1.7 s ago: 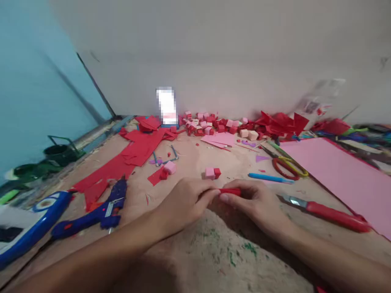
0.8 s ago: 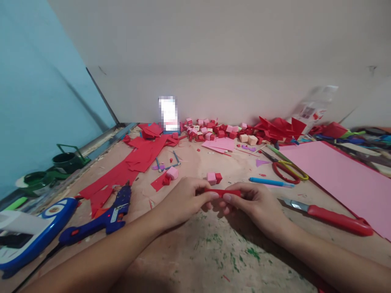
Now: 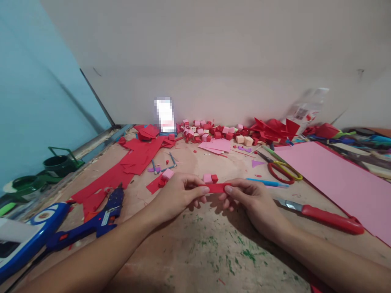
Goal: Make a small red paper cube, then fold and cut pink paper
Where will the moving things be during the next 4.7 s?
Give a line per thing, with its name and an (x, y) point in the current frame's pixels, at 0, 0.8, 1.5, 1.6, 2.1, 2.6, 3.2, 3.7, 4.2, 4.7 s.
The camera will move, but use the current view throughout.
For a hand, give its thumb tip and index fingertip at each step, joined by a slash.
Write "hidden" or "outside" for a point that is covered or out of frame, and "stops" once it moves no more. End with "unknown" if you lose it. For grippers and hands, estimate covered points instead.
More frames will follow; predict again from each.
left hand: (212, 190)/(208, 198) (211, 195)/(211, 206) (213, 190)/(216, 189) (213, 191)/(216, 188) (212, 194)/(204, 186) (213, 195)/(213, 196) (214, 194)/(210, 181) (213, 193)/(217, 194) (215, 196)/(216, 200) (212, 198)/(210, 209)
right hand: (221, 186)/(220, 195) (216, 194)/(214, 206) (221, 191)/(217, 188) (221, 193)/(215, 188) (221, 185)/(216, 193) (217, 197)/(212, 188) (217, 196)/(211, 198) (217, 199)/(211, 197) (216, 197)/(210, 202) (216, 198)/(214, 204)

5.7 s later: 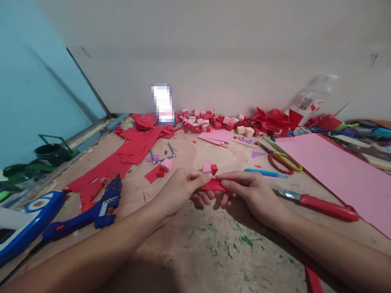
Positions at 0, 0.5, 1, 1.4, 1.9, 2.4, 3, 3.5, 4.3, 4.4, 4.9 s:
left hand: (217, 177)/(213, 195) (212, 181)/(216, 185) (213, 181)/(212, 195) (210, 180)/(210, 196) (213, 181)/(214, 196) (211, 182)/(211, 197) (216, 189)/(220, 190) (212, 186)/(220, 189) (209, 184)/(216, 190) (209, 185)/(217, 192) (216, 194)/(215, 197)
right hand: (219, 182)/(210, 180) (217, 181)/(213, 188) (216, 181)/(213, 191) (219, 179)/(216, 192) (216, 182)/(215, 193) (215, 182)/(215, 196) (217, 183)/(213, 195) (216, 185)/(212, 193) (215, 185)/(210, 194) (214, 187)/(210, 194) (216, 185)/(214, 197)

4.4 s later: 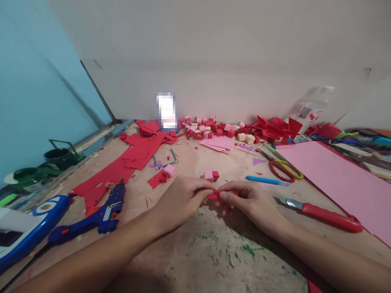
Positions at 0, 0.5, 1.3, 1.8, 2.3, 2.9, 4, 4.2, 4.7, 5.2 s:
left hand: (211, 191)/(219, 199) (218, 200)/(217, 204) (208, 186)/(216, 188) (210, 192)/(216, 200) (213, 193)/(216, 203) (215, 194)/(216, 207) (216, 196)/(218, 203) (215, 193)/(219, 200) (215, 192)/(217, 200) (210, 189)/(213, 202)

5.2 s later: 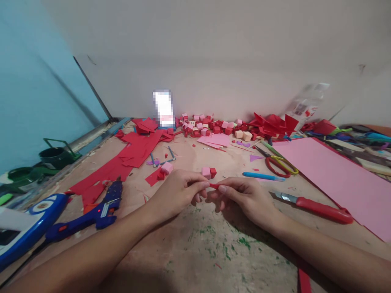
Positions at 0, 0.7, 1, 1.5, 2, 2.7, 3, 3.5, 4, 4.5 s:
left hand: (207, 185)/(211, 198) (210, 191)/(211, 204) (211, 187)/(211, 200) (209, 181)/(205, 193) (212, 186)/(213, 194) (211, 191)/(216, 186) (209, 186)/(212, 190) (211, 187)/(214, 195) (208, 184)/(209, 194) (205, 179)/(206, 190)
right hand: (217, 187)/(210, 195) (213, 195)/(210, 204) (214, 192)/(214, 203) (214, 187)/(212, 197) (215, 185)/(213, 198) (214, 186)/(212, 190) (216, 188)/(214, 192) (215, 187)/(213, 198) (215, 184)/(214, 192) (219, 179)/(212, 177)

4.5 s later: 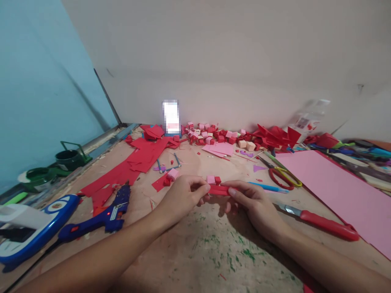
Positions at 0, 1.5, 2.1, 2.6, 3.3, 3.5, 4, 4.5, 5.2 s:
folded red paper strip: (219, 190) (216, 200) (219, 198) (218, 197) (222, 195) (222, 195) (220, 193) stops
left hand: (211, 187)/(211, 197) (216, 198)/(219, 207) (217, 194)/(215, 206) (218, 203)/(223, 200) (215, 196)/(219, 204) (215, 196)/(216, 208) (216, 192)/(219, 201) (218, 191)/(218, 202) (215, 192)/(219, 194)
right hand: (225, 188)/(218, 186) (218, 199)/(215, 208) (219, 197)/(219, 206) (220, 195)/(219, 205) (221, 197)/(217, 204) (221, 198)/(216, 204) (222, 192)/(220, 198) (221, 192)/(220, 200) (222, 190)/(219, 193)

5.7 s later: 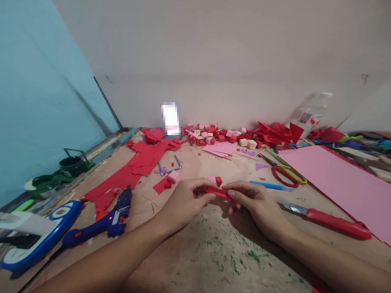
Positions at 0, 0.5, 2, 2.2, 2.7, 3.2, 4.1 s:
left hand: (218, 196)/(223, 192) (214, 191)/(221, 182) (214, 191)/(220, 186) (217, 191)/(218, 203) (216, 192)/(219, 201) (217, 194)/(219, 204) (217, 195)/(218, 205)
right hand: (225, 191)/(221, 193) (225, 193)/(220, 194) (224, 193)/(221, 198) (223, 193)/(220, 199) (222, 194)/(222, 203) (222, 194)/(220, 204) (223, 191)/(224, 203)

